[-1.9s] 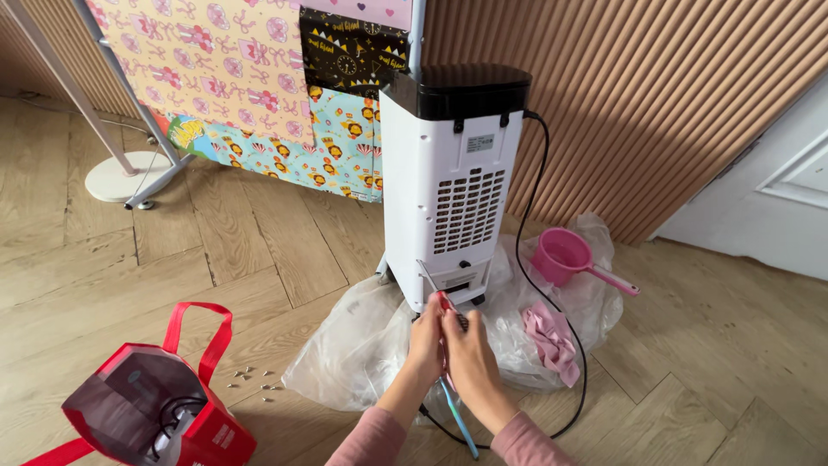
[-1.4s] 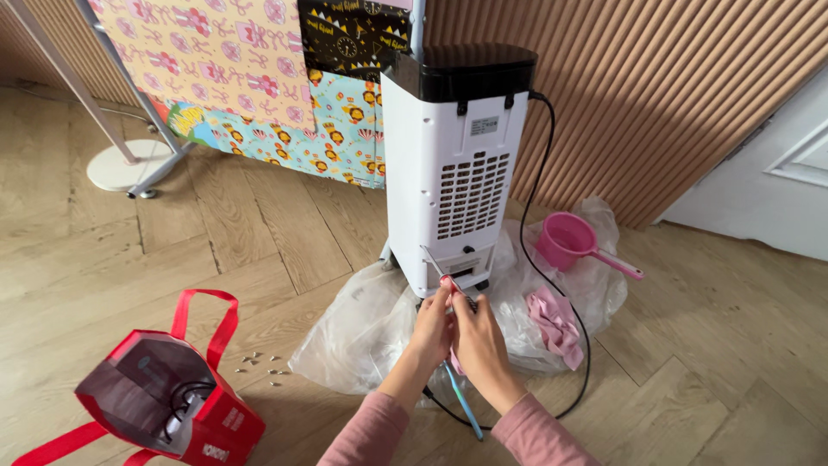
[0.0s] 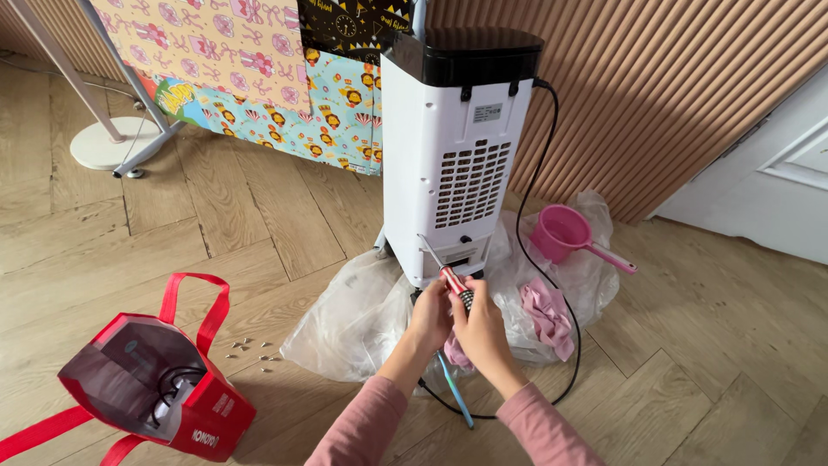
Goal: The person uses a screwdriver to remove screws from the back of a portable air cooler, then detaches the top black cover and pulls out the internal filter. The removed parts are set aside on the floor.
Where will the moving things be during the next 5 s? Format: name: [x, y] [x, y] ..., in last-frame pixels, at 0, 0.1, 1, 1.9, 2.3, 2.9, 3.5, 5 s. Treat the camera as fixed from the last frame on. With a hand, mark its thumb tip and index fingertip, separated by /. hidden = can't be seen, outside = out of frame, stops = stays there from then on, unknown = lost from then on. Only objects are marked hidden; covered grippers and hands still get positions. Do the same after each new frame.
screwdriver with stars-and-stripes handle: [449, 274] [449, 271] [449, 275] [450, 292] [454, 310] [454, 317] [441, 344] [385, 322]
small silver screw: hidden hidden hidden [427, 253] [431, 270] [429, 268] hidden hidden
left hand: [445, 277]/[464, 279] [450, 272]/[461, 284] [450, 269]/[458, 275] [450, 297]/[454, 290] [455, 308]/[460, 307] [457, 320]/[462, 316] [362, 307]/[371, 300] [330, 302]/[341, 309]
right hand: [452, 296]/[466, 282] [457, 302]/[462, 282] [453, 305]/[460, 282] [462, 313]/[471, 302] [455, 339]/[469, 324] [461, 344]/[465, 337] [441, 358]/[446, 340] [388, 341]/[389, 338]

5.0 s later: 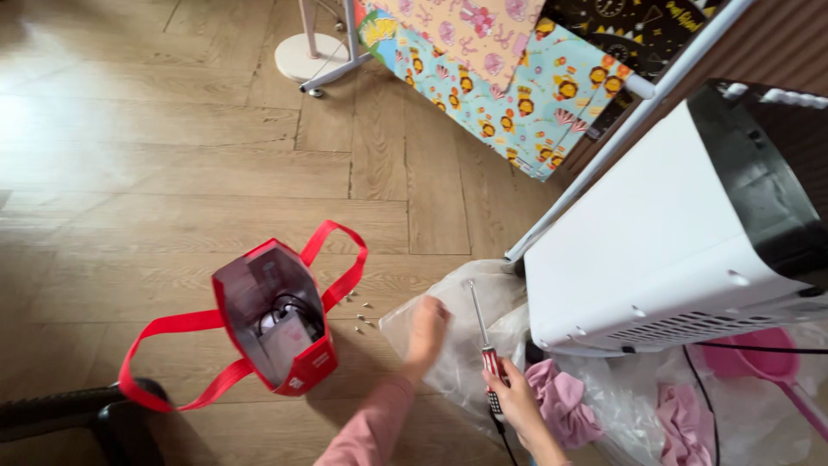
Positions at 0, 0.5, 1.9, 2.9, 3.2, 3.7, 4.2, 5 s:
screwdriver with stars-and-stripes handle: [488, 351] [483, 367] [716, 403] [753, 349] [745, 351] [732, 346] stops
white air cooler with black top: [679, 246] [679, 246] [688, 235] [684, 213] [683, 211] stops
left hand: [435, 297]/[443, 309] [360, 312]/[352, 308] outside outside outside outside outside outside
right hand: [484, 374]/[485, 369] [481, 390]/[481, 389] [718, 426]/[721, 405] [764, 364]/[763, 365] [742, 388]/[749, 370] [727, 369]/[737, 354] [731, 351]/[743, 349] [756, 353]/[745, 351]

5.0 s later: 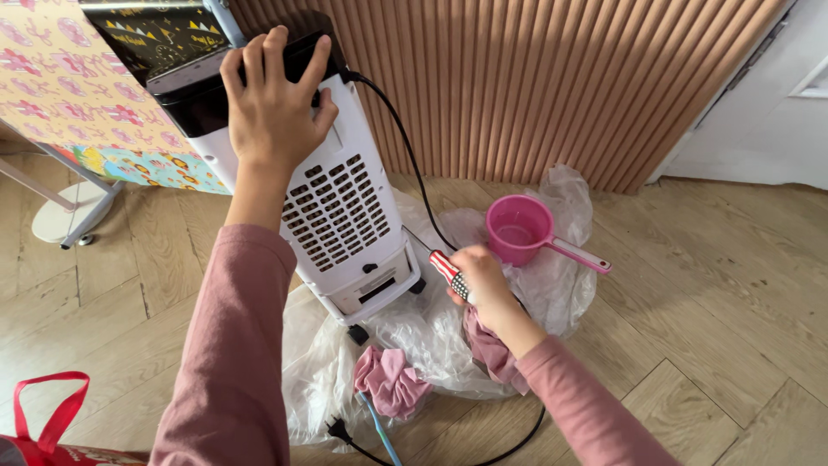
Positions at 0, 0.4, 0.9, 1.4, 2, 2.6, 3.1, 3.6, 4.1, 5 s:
left hand: [314, 93]/[316, 50] [318, 91]/[319, 44] [322, 97]/[321, 51] [323, 108]/[322, 61] stops
right hand: [458, 258]/[459, 259] [436, 278]/[442, 266] [455, 268]/[453, 261] [444, 284]/[450, 252] [455, 275]/[460, 258] [449, 290]/[454, 266] [458, 277]/[447, 275] [449, 287]/[451, 264] [458, 267]/[465, 277] [448, 282]/[466, 267]

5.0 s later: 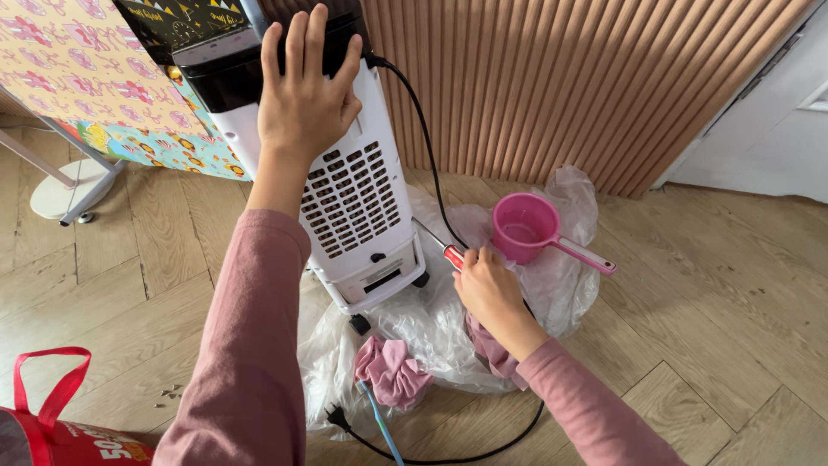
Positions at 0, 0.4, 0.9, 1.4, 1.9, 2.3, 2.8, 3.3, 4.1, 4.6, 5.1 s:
screwdriver with stars-and-stripes handle: [452, 254] [451, 256] [452, 255] [456, 260] [466, 267] [474, 274] [471, 341] [442, 324] [290, 353] [236, 378] [241, 390]
white air cooler with black top: [326, 170] [326, 170] [326, 168] [325, 169] [325, 169] [324, 172] [341, 190] stops
small silver screw: hidden hidden hidden hidden [415, 220] [420, 219] [383, 275] [335, 253] hidden hidden hidden
left hand: [346, 90]/[348, 47] [347, 91]/[348, 48] [344, 89]/[346, 48] [345, 90]/[346, 48] [344, 90]/[346, 48] [346, 94]/[348, 43] [326, 210]/[346, 196] [287, 217]/[334, 218] [190, 320]/[198, 312] [191, 398]/[183, 398] [199, 391]/[177, 382]
right hand: [456, 274]/[474, 260] [455, 274]/[474, 262] [453, 278]/[473, 254] [462, 282]/[480, 267] [472, 287]/[490, 276] [480, 295]/[499, 283] [487, 373]/[504, 355] [462, 358]/[478, 337] [310, 376]/[323, 353] [245, 384]/[262, 379] [247, 397]/[265, 389]

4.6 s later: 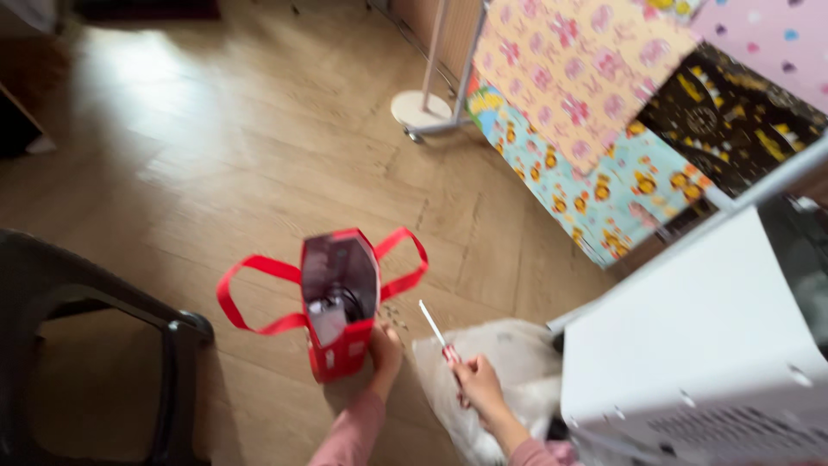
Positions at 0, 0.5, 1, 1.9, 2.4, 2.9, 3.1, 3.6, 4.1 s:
screwdriver with stars-and-stripes handle: [448, 351] [441, 362] outside outside outside outside outside outside outside
white air cooler with black top: [705, 349] [705, 349] [705, 349] [741, 323] stops
left hand: [391, 322]/[386, 315] [402, 324]/[395, 302] [696, 350]/[760, 332] outside outside outside outside outside outside
right hand: [452, 363]/[463, 371] [443, 373]/[456, 379] outside outside outside outside outside outside outside

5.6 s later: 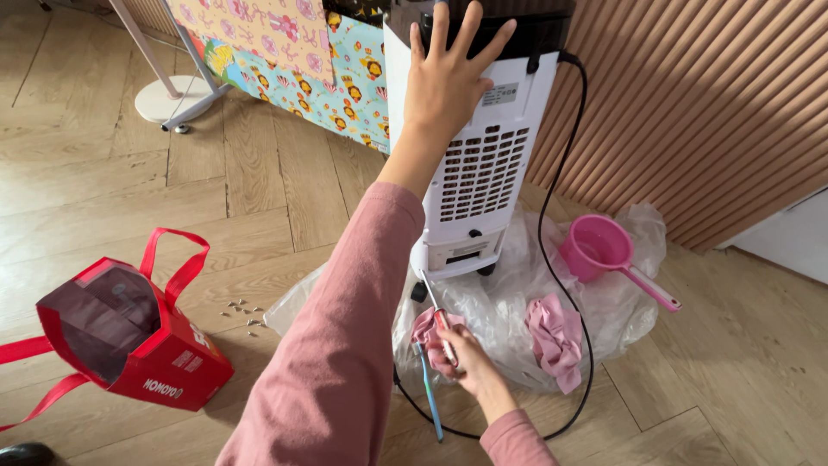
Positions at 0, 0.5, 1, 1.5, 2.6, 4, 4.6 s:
right hand: [439, 329]/[439, 329] [450, 327]/[441, 333] [448, 328]/[456, 332] [463, 322]/[446, 337] [437, 328]/[448, 326] [449, 328]/[438, 339] [445, 334]/[444, 329]

